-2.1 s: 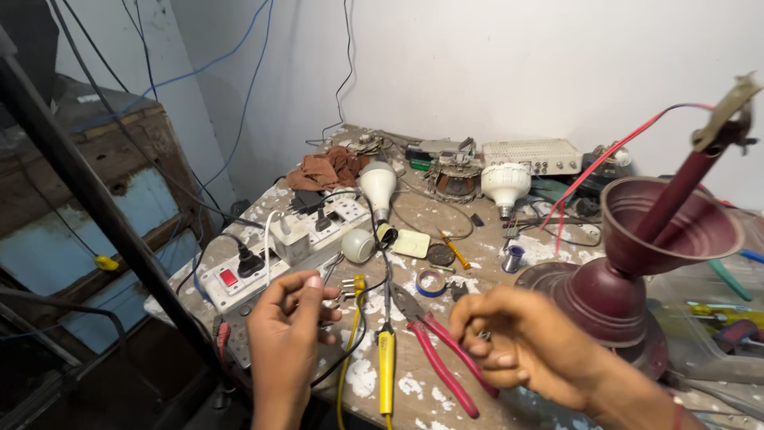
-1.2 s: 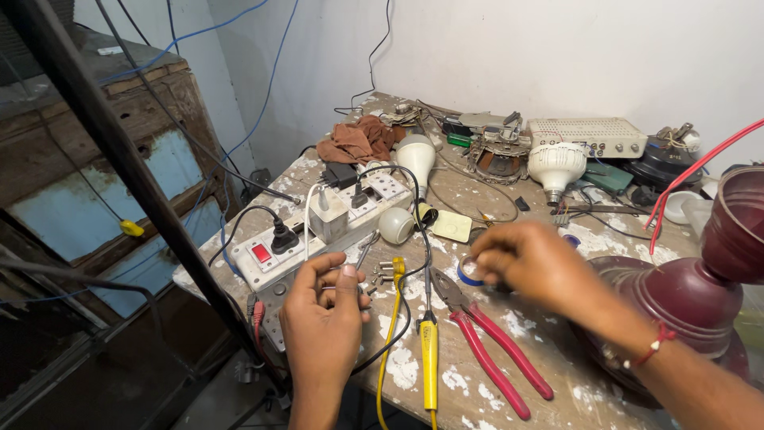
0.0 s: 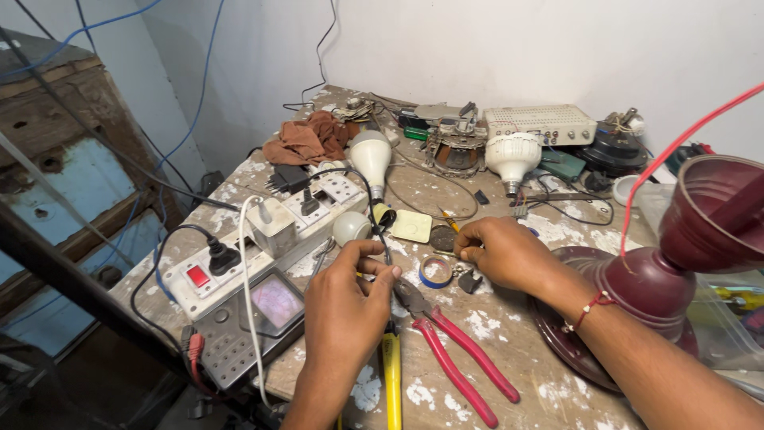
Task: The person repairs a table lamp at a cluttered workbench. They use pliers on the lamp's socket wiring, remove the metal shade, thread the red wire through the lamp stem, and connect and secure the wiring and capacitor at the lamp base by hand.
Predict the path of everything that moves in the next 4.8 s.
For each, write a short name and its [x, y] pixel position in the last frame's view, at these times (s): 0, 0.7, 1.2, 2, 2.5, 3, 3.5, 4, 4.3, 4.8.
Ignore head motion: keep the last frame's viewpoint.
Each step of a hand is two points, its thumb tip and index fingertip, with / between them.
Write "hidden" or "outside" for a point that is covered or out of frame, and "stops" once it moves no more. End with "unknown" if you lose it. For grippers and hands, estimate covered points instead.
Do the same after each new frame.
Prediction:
left hand: [392, 271]/[379, 252] [498, 268]/[477, 244] [661, 236]/[628, 220] outside outside outside outside outside outside outside
right hand: [463, 256]/[462, 250] [538, 291]/[534, 274] outside outside outside outside outside outside outside outside

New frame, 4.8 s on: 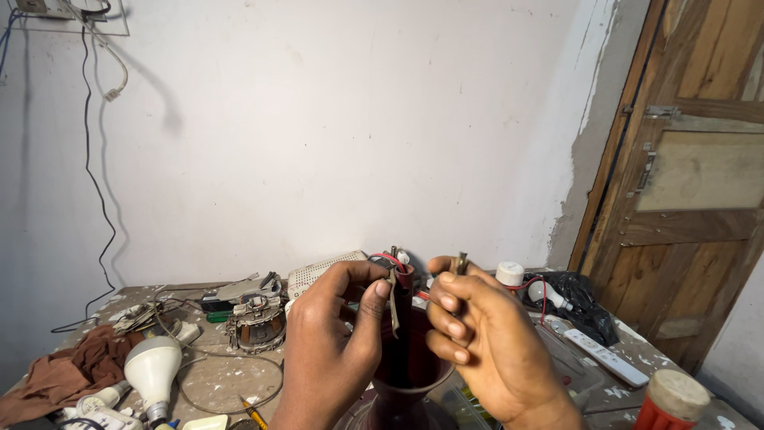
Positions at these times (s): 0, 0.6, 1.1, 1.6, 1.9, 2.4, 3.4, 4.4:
flat metal bracket plate: [460, 265] [444, 291] [450, 300] [426, 315] [421, 312] [437, 312] outside outside
flat metal bracket plate: [393, 305] [393, 286] [380, 285] [367, 281] [359, 286] [360, 329] outside outside
metal bolt: [394, 258] [391, 276] [382, 281] [368, 277] [365, 279] [362, 291] outside outside
left hand: [381, 283]/[381, 278] [388, 287]/[389, 271] [389, 293]/[384, 270] [364, 292]/[362, 273] [352, 287]/[350, 271] [341, 299]/[341, 284] outside outside
right hand: [450, 274]/[431, 267] [407, 292]/[409, 272] [417, 288]/[412, 277] [384, 306]/[396, 281] [387, 299]/[398, 280] [405, 301]/[417, 267] outside outside

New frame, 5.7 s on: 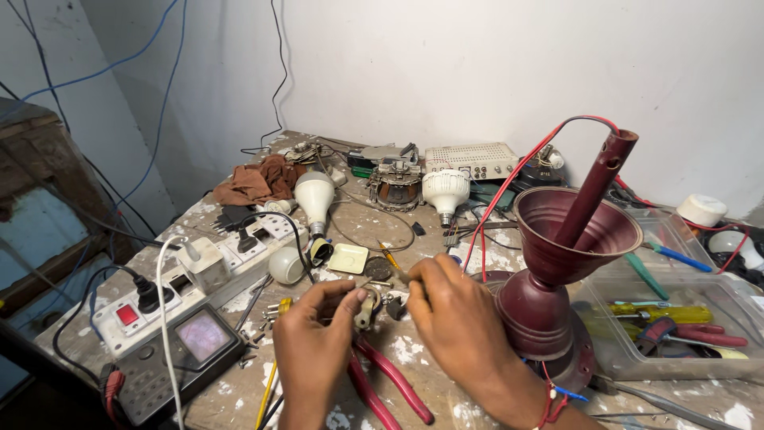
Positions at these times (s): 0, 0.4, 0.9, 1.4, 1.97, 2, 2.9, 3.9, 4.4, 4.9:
metal bolt: [362, 290] [360, 285] [334, 276] [329, 274] [362, 285] [364, 284] hidden hidden hidden hidden
left hand: [359, 293]/[351, 287] [364, 288]/[357, 283] [342, 276]/[334, 269] [326, 271]/[316, 267] [349, 281]/[345, 271] [352, 282]/[348, 271] [357, 312]/[360, 298] [339, 316]/[350, 295] [331, 313]/[346, 295] [336, 308]/[344, 294]
right hand: [414, 285]/[417, 279] [418, 286]/[422, 281] [397, 306]/[398, 294] [366, 307]/[366, 297] [383, 288]/[383, 263] [381, 291]/[381, 264] [401, 296]/[410, 284] [391, 317]/[403, 295] [414, 287]/[408, 286] [409, 302]/[400, 279]

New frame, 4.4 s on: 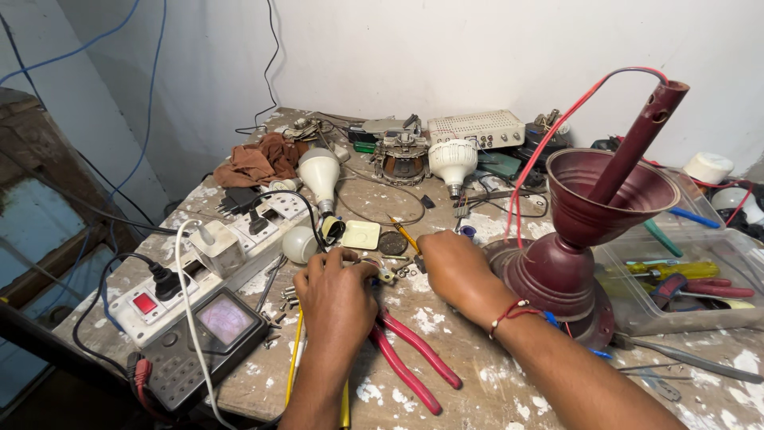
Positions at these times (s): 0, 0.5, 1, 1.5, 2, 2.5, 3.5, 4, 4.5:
maroon metal cup shade: [609, 197] [609, 197] [609, 197] [609, 197] [619, 178] [588, 185] [587, 176] [586, 167] [599, 121]
red and black wire: [554, 129] [554, 129] [554, 129] [554, 129] [595, 89] [566, 98] [586, 86] [574, 80] [579, 44]
left hand: [361, 287]/[373, 269] [366, 282]/[371, 268] [385, 274]/[376, 256] [551, 197]/[537, 184] [583, 122]/[571, 141] [565, 117]/[549, 134] [620, 182]/[548, 125] [629, 184]/[555, 115] [625, 153]/[571, 98]
right hand: [438, 257]/[430, 257] [438, 272]/[426, 250] [559, 327]/[529, 291] [682, 265]/[708, 260] [651, 180]/[691, 197] [633, 197]/[657, 182] [620, 175]/[622, 140] [613, 167]/[620, 144] [582, 239]/[570, 208]

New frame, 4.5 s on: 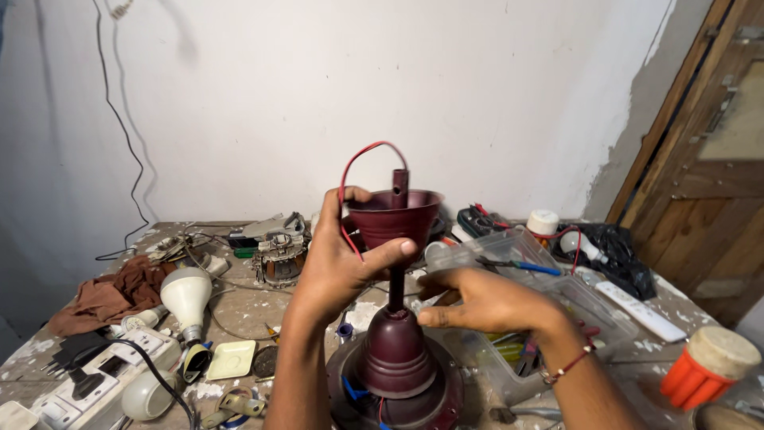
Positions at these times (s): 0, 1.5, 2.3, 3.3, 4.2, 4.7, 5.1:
maroon metal cup shade: [394, 217] [382, 233] [390, 180] [413, 156] [439, 113] [493, 10] [483, 1]
maroon lamp base with stem: [395, 362] [404, 375] [405, 376] [396, 377] [396, 381] [389, 379] [387, 371]
red and black wire: [353, 160] [352, 160] [337, 154] [336, 110] [413, 187] [439, 144] [416, 138]
left hand: [411, 246]/[369, 200] [403, 256]/[362, 202] [397, 198]/[311, 157] [357, 183]/[391, 174] [388, 190]/[403, 203] [405, 191]/[418, 185] [378, 193]/[389, 191]
right hand: [419, 322]/[417, 288] [376, 322]/[382, 316] [435, 248]/[476, 165] [410, 207]/[457, 127] [439, 130]/[481, 78] [494, 16]/[516, 20] [480, 5]/outside

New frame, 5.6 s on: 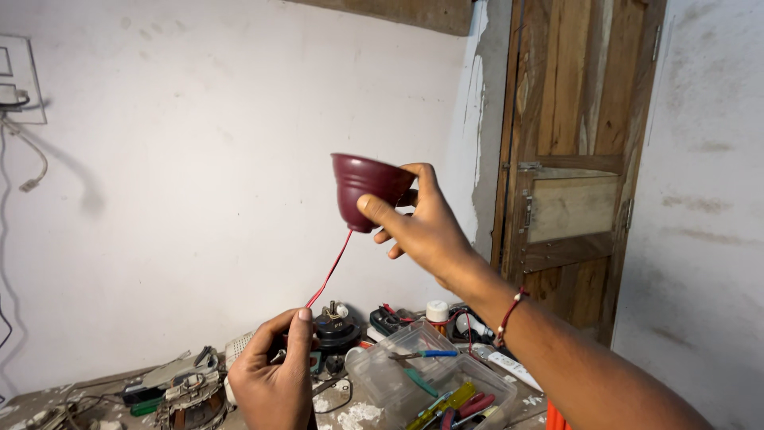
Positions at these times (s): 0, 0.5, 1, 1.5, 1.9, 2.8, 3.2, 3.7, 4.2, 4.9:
maroon metal cup shade: [370, 191] [374, 183] [470, 236] [561, 257] [511, 308] [405, 410] [404, 417] [410, 426] outside [412, 400]
maroon lamp base with stem: [310, 418] [309, 423] outside outside outside outside outside outside stops
red and black wire: [333, 269] [338, 276] [372, 290] [294, 280] stops
left hand: [303, 314]/[305, 312] [297, 317]/[295, 314] [310, 313]/[307, 305] [341, 317]/[323, 285] [341, 392]/[318, 357] outside/[325, 410] outside/[321, 423] outside outside/[383, 358] outside/[395, 352]
right hand: [365, 201]/[393, 175] [365, 227]/[406, 174] [467, 265]/[498, 236] [574, 275]/[572, 265] [511, 329]/[523, 319] outside/[432, 395] outside/[436, 397] outside/[434, 412] outside/[447, 411] outside/[412, 400]

